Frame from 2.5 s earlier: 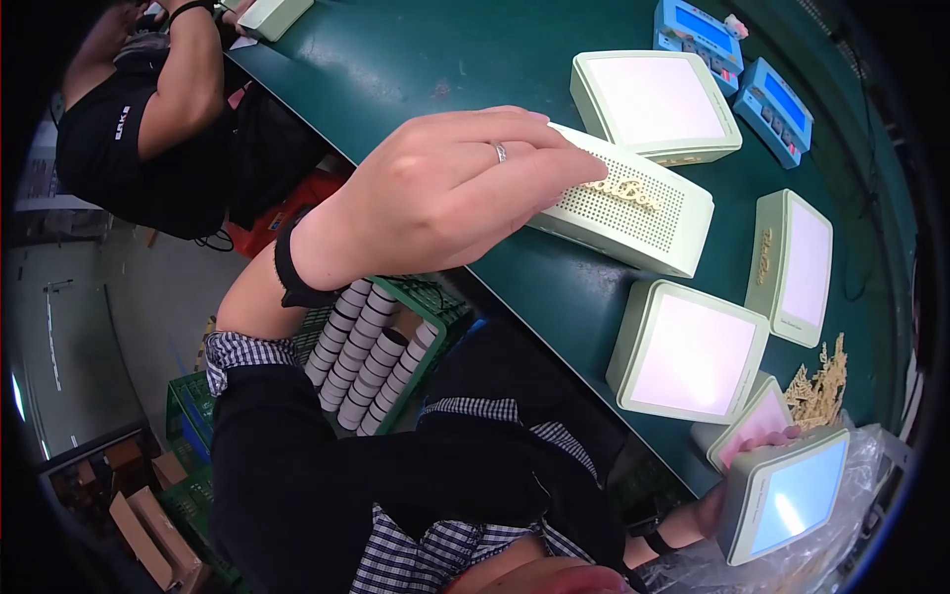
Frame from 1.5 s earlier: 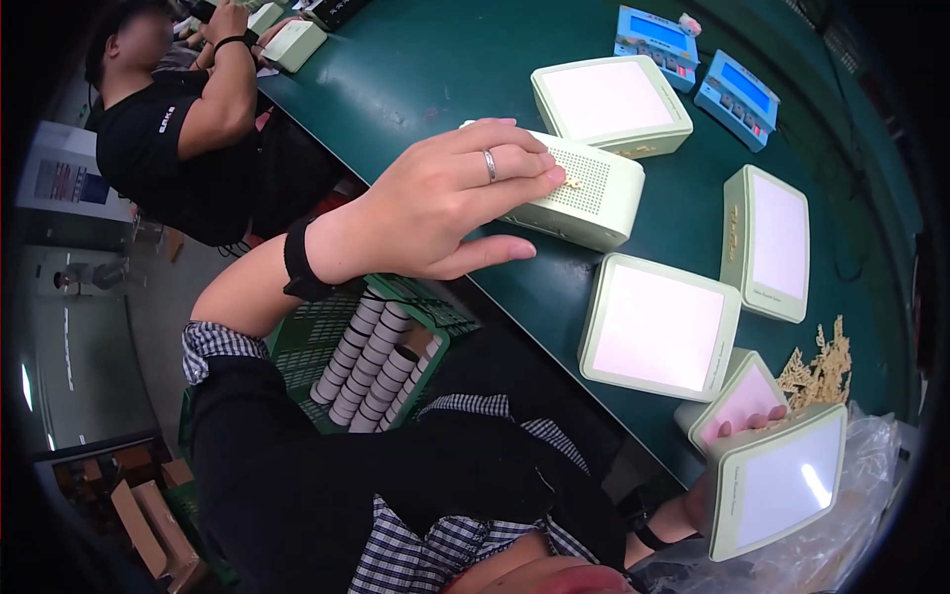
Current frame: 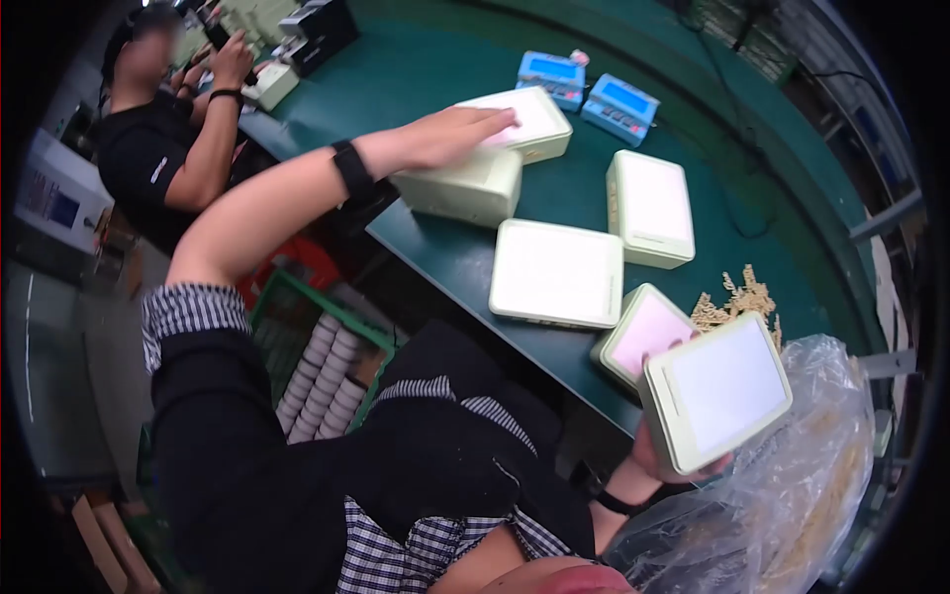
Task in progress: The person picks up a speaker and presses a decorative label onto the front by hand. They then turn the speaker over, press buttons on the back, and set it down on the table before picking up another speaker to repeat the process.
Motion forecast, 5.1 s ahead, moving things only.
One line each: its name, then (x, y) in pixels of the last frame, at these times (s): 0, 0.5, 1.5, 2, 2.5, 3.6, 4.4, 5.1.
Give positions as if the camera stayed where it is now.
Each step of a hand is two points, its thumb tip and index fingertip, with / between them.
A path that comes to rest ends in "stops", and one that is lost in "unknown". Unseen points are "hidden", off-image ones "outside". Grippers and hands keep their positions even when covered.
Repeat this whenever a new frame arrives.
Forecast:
pale green speaker: (460, 181) (519, 152) (395, 151) (385, 165) (366, 161) (399, 171) (373, 164) (395, 153)
pale green speaker: (717, 394) (863, 317) (837, 270) stops
pale green speaker: (650, 208) (650, 208) (650, 208) (658, 216) (662, 219) (676, 308) (684, 365) (667, 311)
left hand: (509, 118)/(510, 115) (448, 186)/(453, 156) (420, 214)/(415, 140) (418, 211)/(417, 148) (417, 211)/(414, 146) (407, 211)/(403, 147) (419, 203)/(414, 144) (517, 147)/(508, 88)
right hand: (736, 458)/(744, 364) (886, 364)/(875, 321) (813, 205)/(823, 172) (624, 215)/(674, 168) (643, 238)/(688, 184) (681, 337)/(698, 320) (694, 413)/(721, 408) (686, 342)/(694, 334)

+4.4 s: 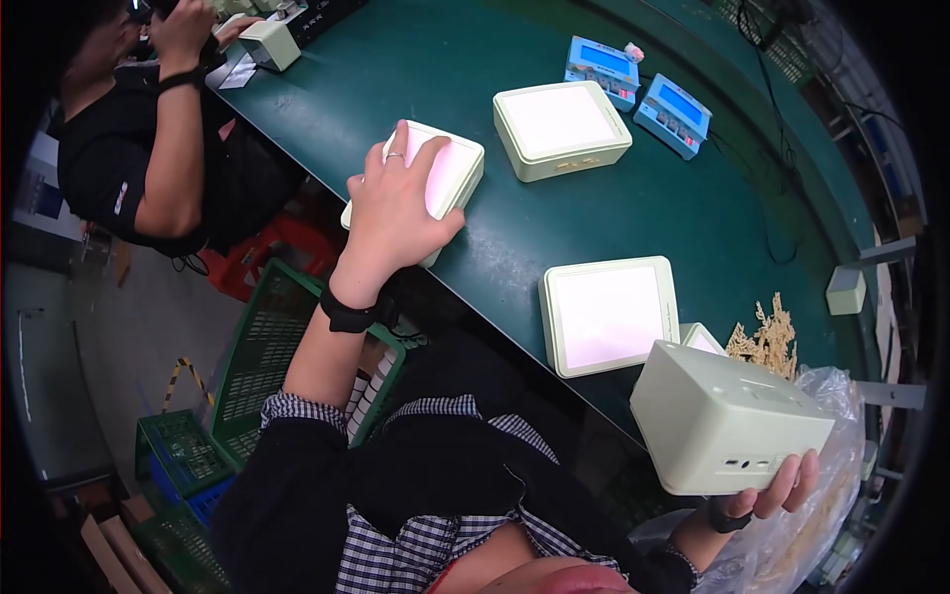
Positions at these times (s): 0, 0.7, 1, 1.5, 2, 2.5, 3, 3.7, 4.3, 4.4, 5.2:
pale green speaker: (419, 190) (416, 163) stops
pale green speaker: (561, 129) (572, 126) (579, 160) (558, 158) (568, 151) stops
pale green speaker: (727, 420) (721, 367) (716, 388) (714, 424) (708, 417) (709, 417) (714, 413) (718, 419) (720, 419) (722, 418) (736, 409)
left hand: (448, 211)/(443, 139) (562, 150)/(551, 78) (534, 161)/(604, 126) (575, 195)/(565, 106) (541, 181)/(591, 109) (540, 178)/(589, 107) (542, 173)/(587, 108) (537, 176)/(582, 103) (541, 182)/(585, 102) (540, 181)/(582, 102) (561, 176)/(574, 91)
right hand: (733, 470)/(763, 479) (735, 402)/(754, 414) (730, 428)/(743, 440) (719, 457)/(738, 473) (709, 442)/(718, 460) (701, 440)/(716, 459) (716, 430)/(735, 461) (720, 437)/(745, 469) (715, 436)/(749, 469) unknown

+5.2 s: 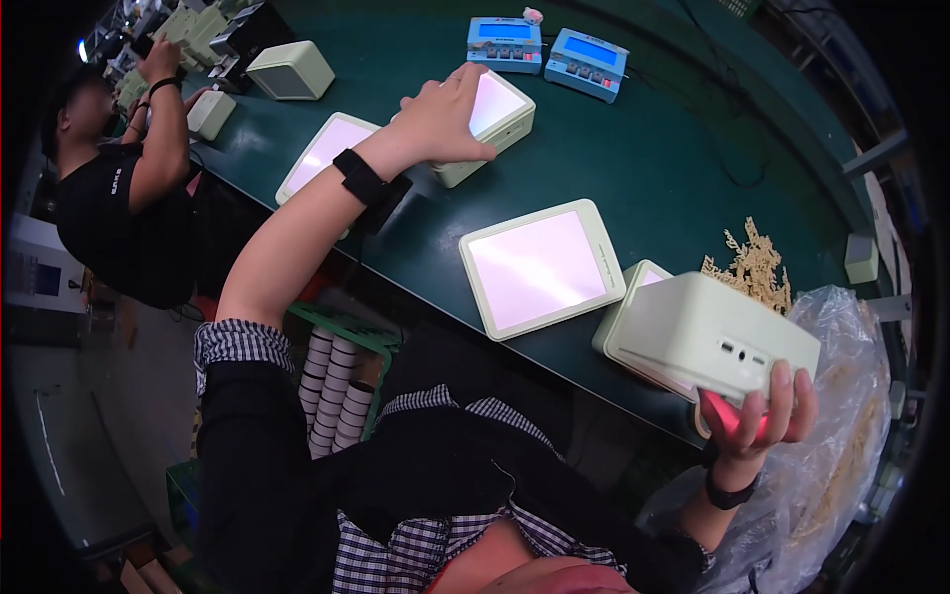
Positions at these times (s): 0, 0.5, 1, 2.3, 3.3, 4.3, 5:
pale green speaker: (327, 166) (327, 166) (327, 166) (327, 166) (327, 166) (500, 135) (503, 132)
pale green speaker: (481, 123) (465, 135) (466, 148) (575, 271) (646, 305) (835, 186) (829, 200)
pale green speaker: (712, 342) (819, 177) (814, 189) (830, 240) stops
left hand: (483, 150)/(479, 69) (474, 157)/(479, 79) (471, 167)/(478, 87) (518, 322)/(513, 198) (608, 370)/(584, 214) (488, 177)/(482, 96) (478, 179)/(504, 104)
right hand: (715, 376)/(756, 386) (823, 212)/(851, 162) (827, 176)/(815, 177) (466, 376)/(593, 307) (567, 384)/(669, 376) (856, 202)/(861, 207) (854, 197)/(870, 188)

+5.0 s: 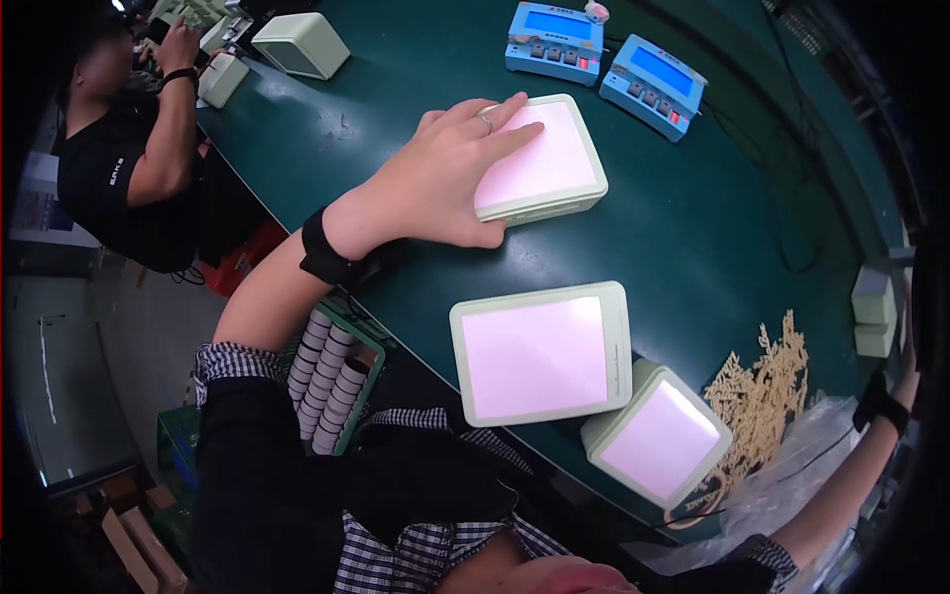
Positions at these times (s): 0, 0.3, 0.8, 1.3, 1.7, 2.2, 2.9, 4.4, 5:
pale green speaker: (534, 160) (542, 162) (564, 160) (546, 159) (545, 164) (528, 160) (438, 324) (542, 319) (552, 346)
pale green speaker: (540, 353) (540, 353) (540, 353) (540, 353) (537, 350) (580, 276) (653, 197) stops
pale green speaker: (658, 435) (658, 435) (658, 435) (657, 421) (625, 443) (663, 387) (720, 317) stops
left hand: (495, 215)/(543, 124) (487, 212)/(533, 126) (524, 210)/(552, 121) (511, 210)/(545, 119) (501, 216)/(543, 116) (490, 214)/(517, 102) (367, 382)/(370, 197) (376, 362)/(353, 381) (388, 360)/(363, 371)

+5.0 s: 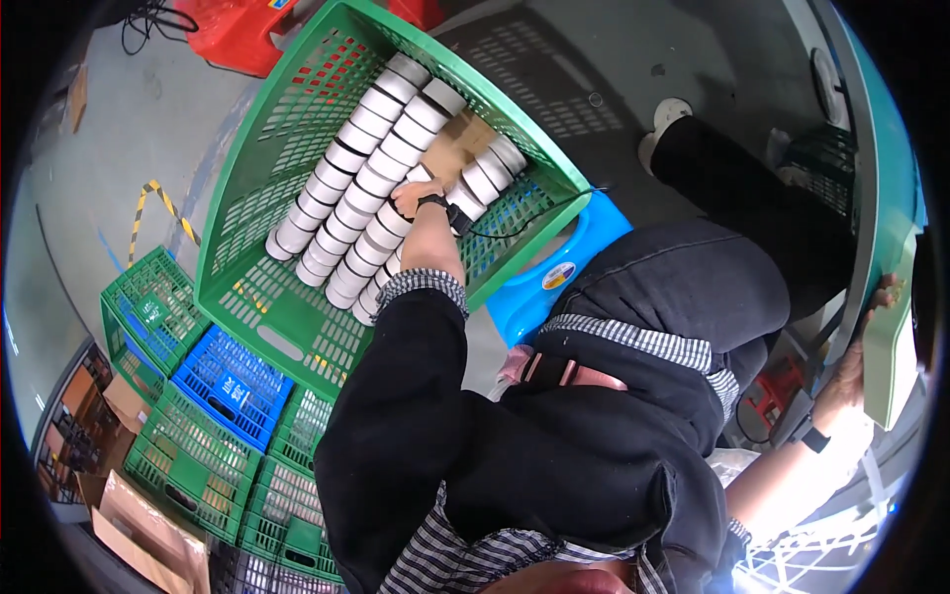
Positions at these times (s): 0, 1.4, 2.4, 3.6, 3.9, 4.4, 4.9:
pale green speaker: (889, 356) (804, 431) (799, 456) (905, 403) stops
white speaker with black disc: hidden hidden (891, 265) (917, 306) (919, 308) (916, 312) (918, 333)
right hand: (898, 361)/(891, 289) (820, 467)/(846, 416) (805, 501)/(810, 475) unknown

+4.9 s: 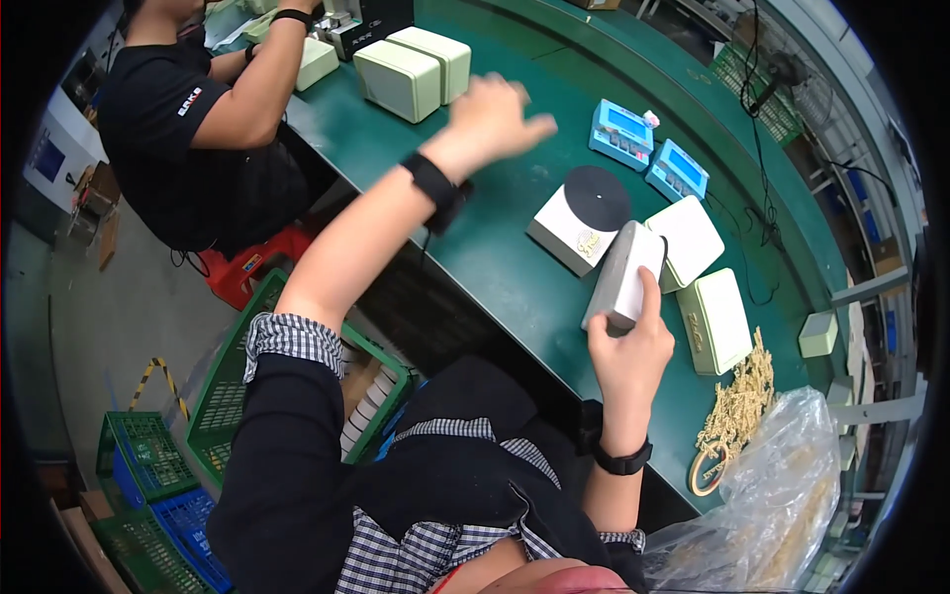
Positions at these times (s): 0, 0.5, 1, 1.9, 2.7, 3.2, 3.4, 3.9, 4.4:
white speaker with black disc: (625, 278) (696, 289) (748, 262) (736, 249) stops
pale green speaker: (433, 59) (406, 74) (408, 86) (643, 315) (657, 311) stops
pale green speaker: (396, 80) (377, 91) (360, 94) (631, 373) (622, 372) stops
gold script label: hidden hidden hidden hidden (734, 397) (737, 407) (728, 408) (666, 345) (675, 316)
left hand: (550, 124)/(511, 96) (437, 57)/(401, 38) (400, 77)/(379, 39) (601, 376)/(688, 319) (636, 195)/(637, 150) (647, 234)/(661, 176) (613, 360)/(670, 295) (634, 353)/(662, 323) (650, 298)/(658, 284)
right hand: (600, 310)/(641, 266) (680, 342)/(723, 298) (747, 292)/(758, 259) (704, 416)/(717, 390) (734, 399)/(739, 387) (733, 406)/(744, 392) (717, 399)/(733, 388) (666, 363)/(689, 350) (680, 335)/(688, 310)

